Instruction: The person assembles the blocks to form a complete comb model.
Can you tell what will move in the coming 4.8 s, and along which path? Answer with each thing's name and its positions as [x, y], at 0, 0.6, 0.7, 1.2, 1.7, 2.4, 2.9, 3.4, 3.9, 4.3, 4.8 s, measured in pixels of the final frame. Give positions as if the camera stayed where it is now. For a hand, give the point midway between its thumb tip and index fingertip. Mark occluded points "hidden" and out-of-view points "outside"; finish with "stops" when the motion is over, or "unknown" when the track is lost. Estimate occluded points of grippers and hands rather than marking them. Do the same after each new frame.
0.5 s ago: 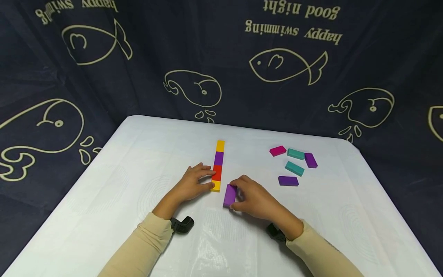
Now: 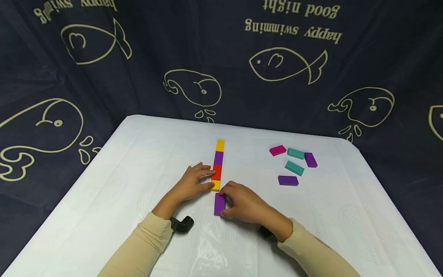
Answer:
right hand: [221, 207] [219, 207] [219, 207] [215, 205] [216, 203] [215, 203] [215, 203] [215, 203] [233, 190] [270, 176] [294, 178]

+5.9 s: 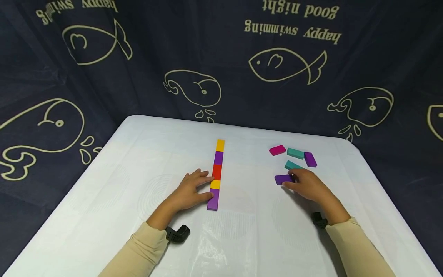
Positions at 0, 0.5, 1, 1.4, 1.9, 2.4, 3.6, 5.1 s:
dark purple block: [284, 179] [271, 180] [271, 180] [266, 182] [248, 185] [230, 198] [212, 227] [210, 221]
right hand: [287, 180] [272, 181] [271, 183] [267, 183] [248, 189] [229, 203] [213, 231] [226, 207]

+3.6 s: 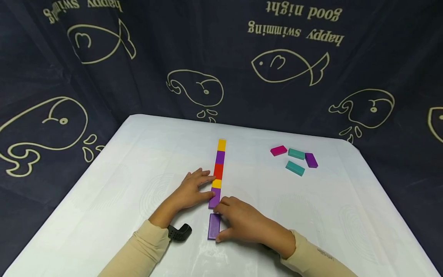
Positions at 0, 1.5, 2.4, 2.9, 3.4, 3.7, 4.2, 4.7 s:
magenta block: [279, 151] [279, 151] [279, 151] [278, 150] [274, 152] [268, 149] [254, 146] [240, 145]
left hand: [215, 187] [215, 186] [223, 161] stops
right hand: [215, 230] [228, 206] [283, 154] [281, 151] [278, 151] [272, 149] [258, 146] [245, 144]

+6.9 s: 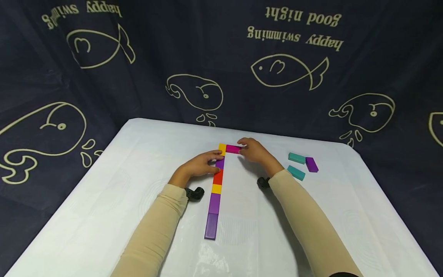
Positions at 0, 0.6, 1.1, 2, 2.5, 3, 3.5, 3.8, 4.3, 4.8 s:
teal block: [296, 173] [295, 172] [293, 172] [289, 169] [274, 163] [258, 158] [245, 157] [239, 158] [233, 161] [231, 160]
right hand: [240, 147] [278, 157] [295, 168] [292, 168] [277, 163] [261, 157] [247, 156] [241, 157] [234, 160] [233, 160]

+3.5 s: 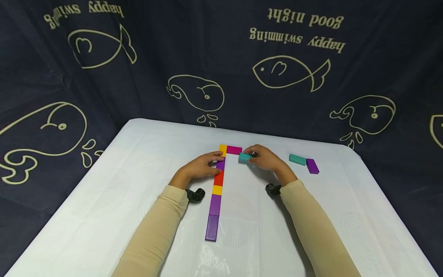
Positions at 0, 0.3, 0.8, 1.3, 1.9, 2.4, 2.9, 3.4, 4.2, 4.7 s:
teal block: [246, 158] [240, 159] [234, 162] stops
right hand: [248, 157] [242, 158] [235, 161] [233, 161] [233, 162] [241, 157] [287, 158] [312, 164] [315, 164] [316, 164]

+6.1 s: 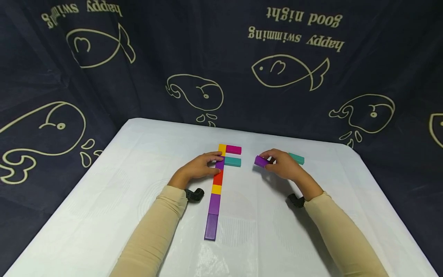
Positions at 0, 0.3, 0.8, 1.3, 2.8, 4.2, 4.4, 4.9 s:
purple block: [262, 162] [251, 164] [238, 168] [232, 174] stops
teal block: [297, 158] [297, 158] [297, 158] [297, 158] [297, 158] [293, 157] [293, 158] [281, 154]
right hand: [264, 162] [253, 164] [239, 169] [232, 174] [240, 166] [298, 158] [296, 158] [284, 155]

